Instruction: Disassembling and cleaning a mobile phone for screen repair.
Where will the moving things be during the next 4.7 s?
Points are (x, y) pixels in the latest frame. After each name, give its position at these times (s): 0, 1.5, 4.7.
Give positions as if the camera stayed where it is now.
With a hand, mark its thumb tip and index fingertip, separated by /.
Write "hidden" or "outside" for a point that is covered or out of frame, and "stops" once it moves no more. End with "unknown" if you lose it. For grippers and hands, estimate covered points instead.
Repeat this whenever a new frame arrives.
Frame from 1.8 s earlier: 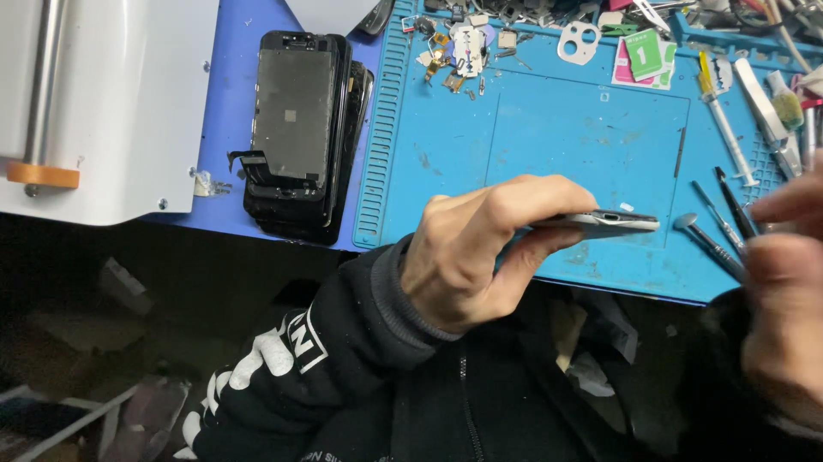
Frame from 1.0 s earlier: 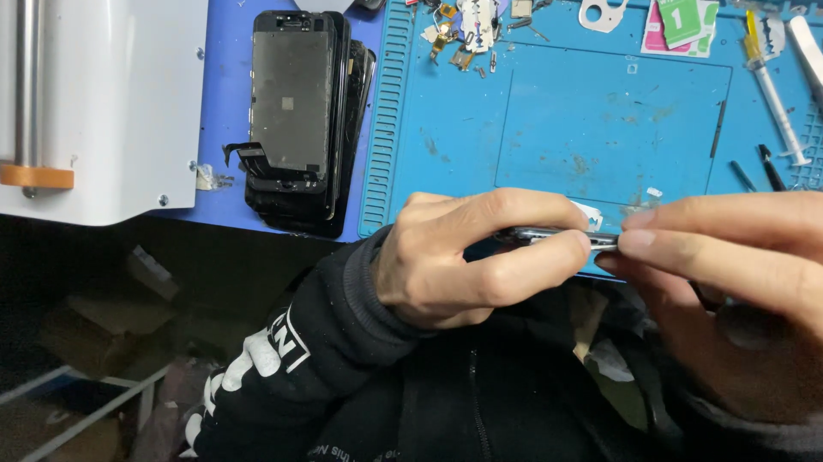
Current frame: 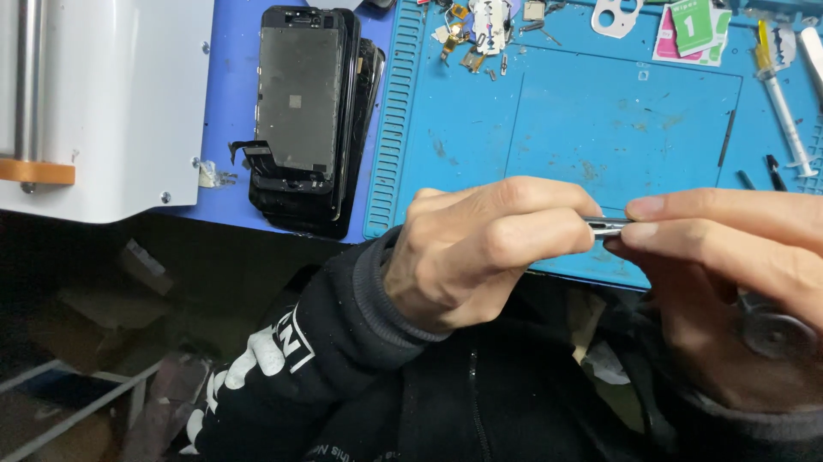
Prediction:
black smartphone: (602, 227) (587, 191) (495, 223)
black and yellow screwdriver: (765, 323) (793, 232) hidden
white cleaning cloth: hidden outside (269, 286)
left hand: (544, 234)/(568, 230) (597, 256)/(625, 252) (133, 287)/(177, 323)
right hand: (634, 240)/(635, 220) (780, 238)/(819, 208) unknown

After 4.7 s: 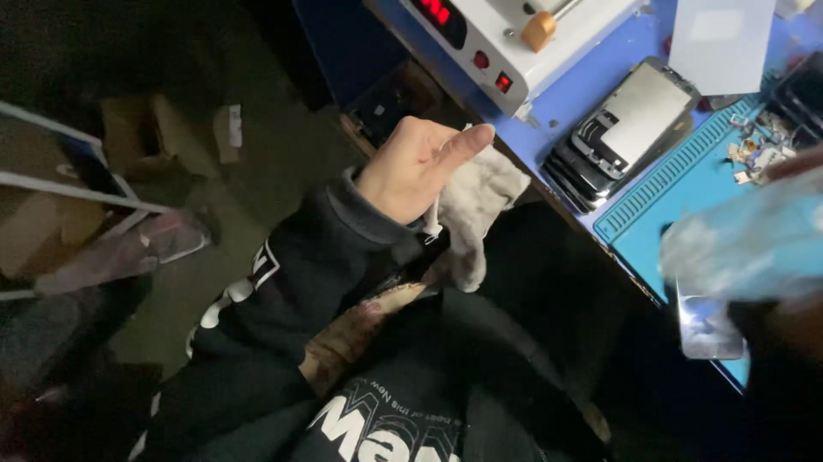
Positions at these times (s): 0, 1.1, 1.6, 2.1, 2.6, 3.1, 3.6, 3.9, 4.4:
black smartphone: (705, 302) (705, 302) (705, 302) (705, 302) (705, 302) (705, 302) (701, 254) (726, 298) (761, 321)
white cleaning cloth: (476, 205) (453, 243) (509, 226) (533, 255) (564, 373) (643, 442) (692, 415) (716, 410) (718, 400)
left hand: (479, 133)/(426, 179) (471, 186)/(452, 212) (528, 206)/(526, 225) (585, 236)/(559, 238) (641, 354)/(605, 337) (630, 385)/(653, 368) (715, 312)/(769, 304) (740, 337)/(780, 310) (774, 340)/(811, 322)

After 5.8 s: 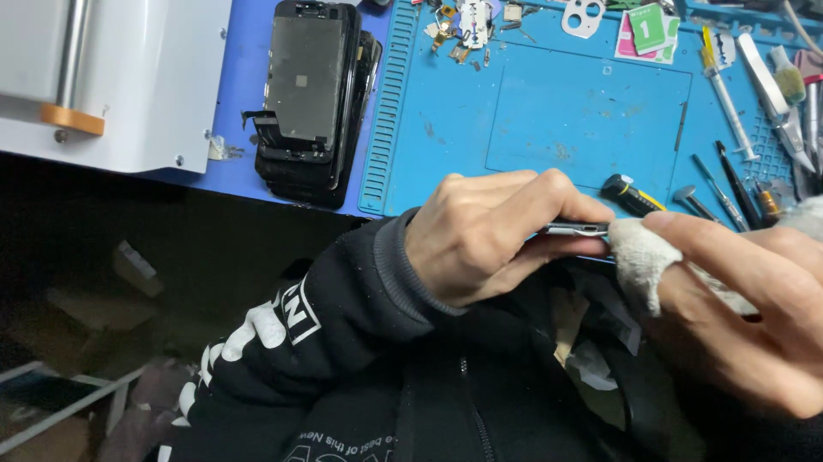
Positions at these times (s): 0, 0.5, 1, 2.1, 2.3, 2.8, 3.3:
black smartphone: (572, 230) (581, 221) (566, 223) (559, 218) (565, 224) (552, 228) (553, 236)
white cleaning cloth: (669, 267) (687, 256) (695, 252) (659, 251) (669, 255) (642, 259) (642, 263)
left hand: (594, 244)/(597, 213) (597, 239)/(604, 207) (594, 242)/(608, 210) (585, 233)/(593, 201) (589, 233)/(587, 206) (578, 234)/(579, 210) (581, 246)/(579, 218)
right hand: (638, 272)/(652, 239) (651, 262)/(668, 237) (652, 276)/(680, 253) (652, 255)/(669, 232) (645, 256)/(660, 242) (639, 261)/(651, 247) (639, 266)/(657, 250)

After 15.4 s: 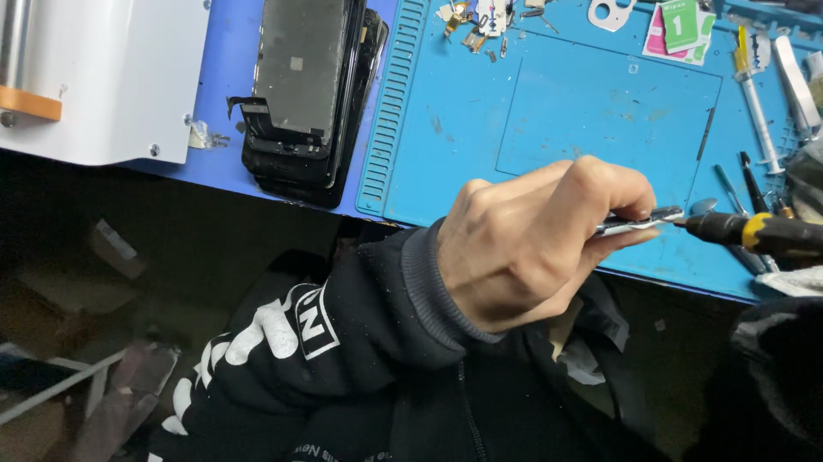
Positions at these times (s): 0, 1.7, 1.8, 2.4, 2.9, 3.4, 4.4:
black smartphone: (630, 223) (635, 256) (629, 260) (639, 258) (635, 260) (621, 310) (571, 203)
black and yellow screwdriver: hidden hidden hidden (783, 340) (755, 269) (734, 213) (791, 264)
left hand: (649, 237)/(620, 201) (629, 235)/(635, 223) (611, 226)/(629, 223) (616, 248)/(624, 228) (643, 269)/(634, 229) (605, 278)/(652, 219) (633, 184)/(704, 123)

